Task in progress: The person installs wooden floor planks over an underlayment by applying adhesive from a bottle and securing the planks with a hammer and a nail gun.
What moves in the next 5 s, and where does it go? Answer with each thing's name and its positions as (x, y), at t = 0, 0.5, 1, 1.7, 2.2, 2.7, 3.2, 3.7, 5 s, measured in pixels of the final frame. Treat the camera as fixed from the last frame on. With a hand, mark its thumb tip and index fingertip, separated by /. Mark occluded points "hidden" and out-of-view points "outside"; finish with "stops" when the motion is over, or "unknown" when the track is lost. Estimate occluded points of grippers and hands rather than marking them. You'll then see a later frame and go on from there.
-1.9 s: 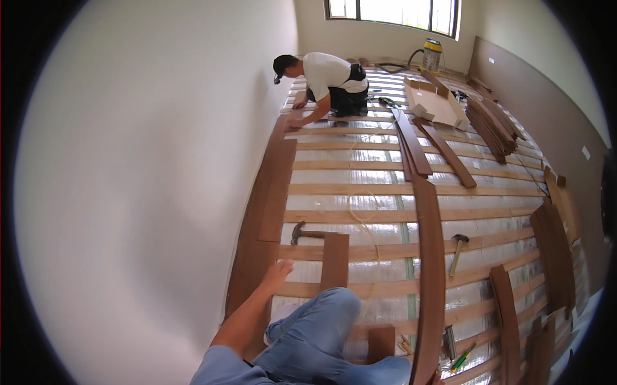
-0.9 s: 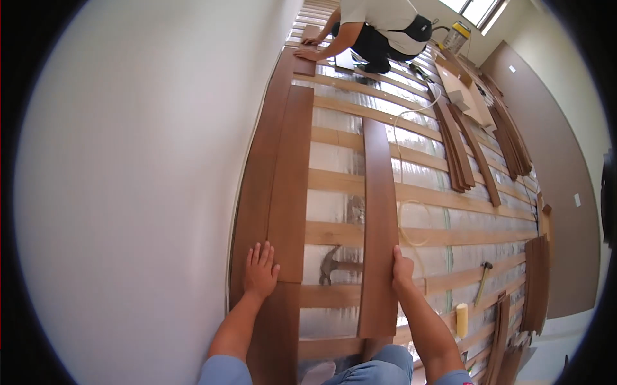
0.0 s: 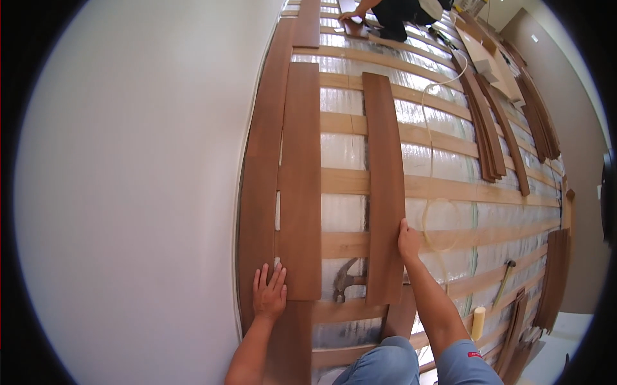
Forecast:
long brown floor plank: (387, 183) (386, 180) (386, 180) (386, 180) (387, 182) (324, 186) (304, 194) (301, 195) (299, 180)
long brown floor plank: (300, 178) (302, 177) (364, 182) (450, 195) (454, 191) stops
left hand: (284, 285)/(285, 269) (283, 287)/(282, 274) (279, 287)/(275, 271) (276, 285)/(272, 268) (273, 285)/(268, 269) (271, 285)/(266, 270) (275, 283)/(272, 269) (279, 282)/(274, 269) (279, 287)/(277, 271)
right hand: (403, 220)/(401, 232) (315, 225)/(321, 227) (396, 211)/(391, 219) (463, 223)/(464, 228) (402, 202)/(398, 213) (339, 183)/(338, 198) (320, 192)/(320, 206) (316, 191)/(317, 203) (342, 240)/(349, 241)

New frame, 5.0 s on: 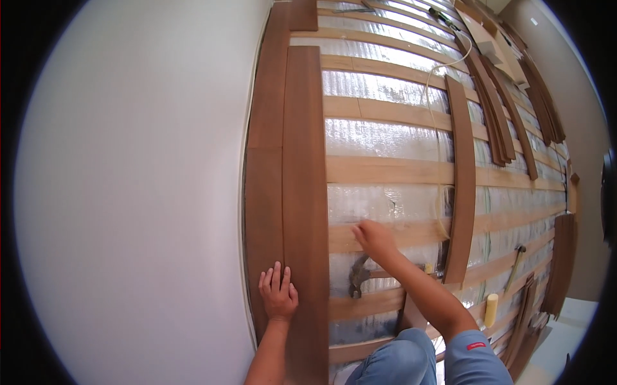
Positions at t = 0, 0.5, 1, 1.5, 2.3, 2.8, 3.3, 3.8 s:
claw hammer: (376, 274) (383, 273) (358, 162) (352, 159) (351, 166) (345, 238) (364, 272) (362, 318)
right hand: (354, 232)/(362, 232) (390, 278)/(388, 267) (351, 165)/(356, 164) (348, 156)/(351, 158) (354, 168)/(357, 167) (352, 235)/(357, 236) (366, 276)/(369, 269) (355, 326)/(359, 319)

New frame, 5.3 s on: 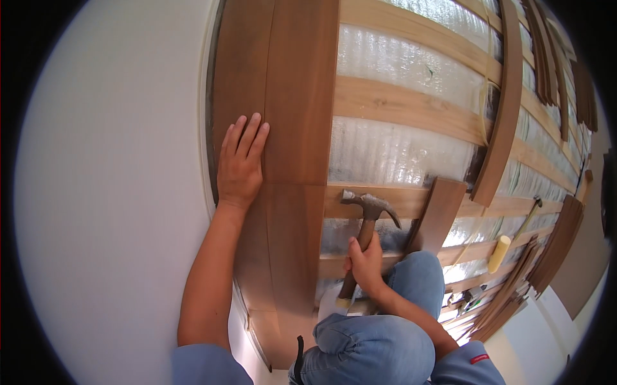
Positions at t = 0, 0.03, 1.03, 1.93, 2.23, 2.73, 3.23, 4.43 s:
claw hammer: (365, 234) (360, 235) (456, 99) outside outside outside outside hidden
left hand: (252, 147)/(266, 124) (251, 147)/(266, 124) (313, 28)/(288, 7) (309, 29)/(289, 15) (309, 38)/(291, 22) outside outside outside
right hand: (347, 239)/(353, 238) (345, 239)/(351, 238) (439, 102)/(442, 106) outside outside outside outside outside

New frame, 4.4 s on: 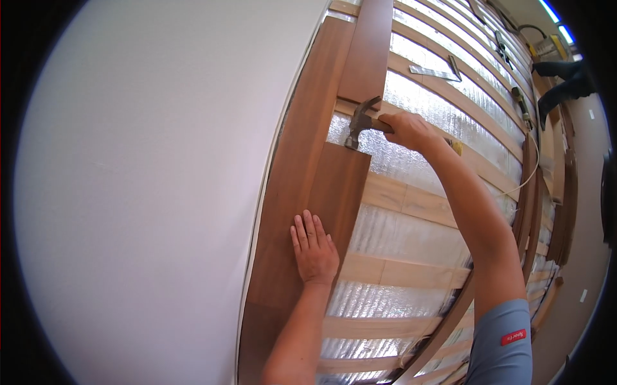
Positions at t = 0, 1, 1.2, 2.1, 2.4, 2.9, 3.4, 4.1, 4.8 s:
claw hammer: (386, 126) (410, 288) stops
left hand: (327, 236)/(314, 217) (330, 228)/(313, 208) (324, 279)/(317, 257) (300, 353)/(298, 344) outside/(285, 377) (293, 383)/(286, 378) (293, 382)/(286, 378) (294, 365)/(292, 357) (297, 373)/(289, 361)
right hand: (389, 136)/(389, 129) (359, 361)/(367, 351) (352, 383)/(360, 374) (361, 383)/(366, 375) (362, 383)/(366, 376) (363, 382)/(367, 375) (363, 384)/(367, 376) (360, 381)/(365, 375) outside/(358, 379)

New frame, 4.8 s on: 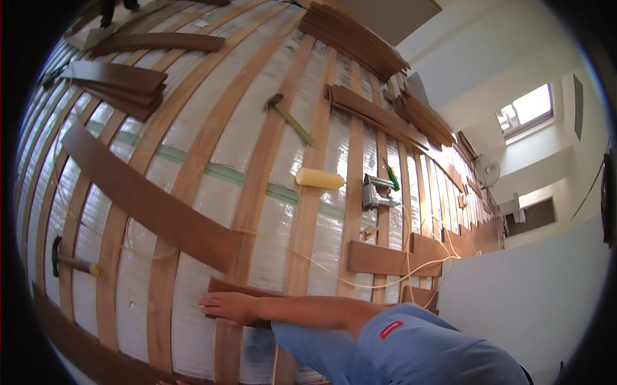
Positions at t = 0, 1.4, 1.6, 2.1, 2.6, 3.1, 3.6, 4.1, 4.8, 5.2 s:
silver pneumatic nail gun: (377, 193) (338, 209) (250, 274) (184, 370) (172, 381) (170, 383) (180, 384) (183, 364) (180, 281) (184, 280)
left hand: (177, 380)/(159, 382) (135, 366)/(124, 357) (118, 340)/(109, 331) (118, 333)/(104, 322) (115, 334)/(103, 322) (115, 334)/(103, 322) (112, 334)/(101, 322) (115, 334)/(103, 323) (75, 311)/(64, 306) (67, 307)/(60, 306)
right hand: (222, 318)/(208, 309) (348, 220)/(347, 209) (258, 293)/(255, 281) (181, 380)/(180, 373) outside outside outside (183, 378)/(187, 384) (177, 295)/(184, 285) (178, 291)/(186, 284)

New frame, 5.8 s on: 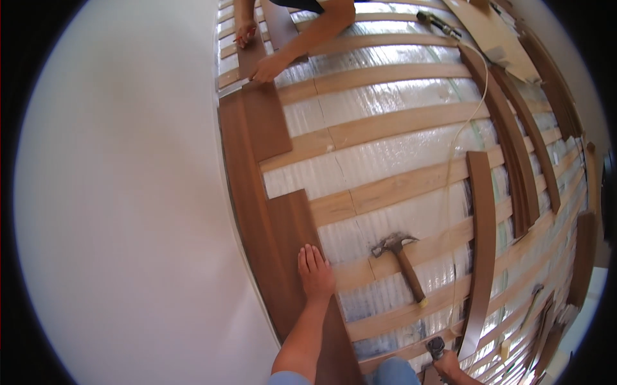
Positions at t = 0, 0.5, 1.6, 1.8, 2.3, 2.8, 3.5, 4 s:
silver pneumatic nail gun: (437, 351) (435, 348) (343, 232) (334, 231) (326, 228) (328, 232) (339, 277) (344, 302)
left hand: (327, 262)/(314, 248) (313, 236)/(307, 224) (292, 181)/(292, 180) (291, 184)/(292, 180) (292, 185)/(293, 180) (292, 183)/(292, 180) (288, 180)/(289, 179) (285, 177)/(285, 174)
right hand: (436, 361)/(437, 358) (434, 359)/(435, 358) (336, 239)/(328, 231) (325, 236)/(319, 228) (313, 230)/(311, 227) (315, 233)/(312, 234) (328, 281)/(325, 275) (332, 309)/(329, 303)

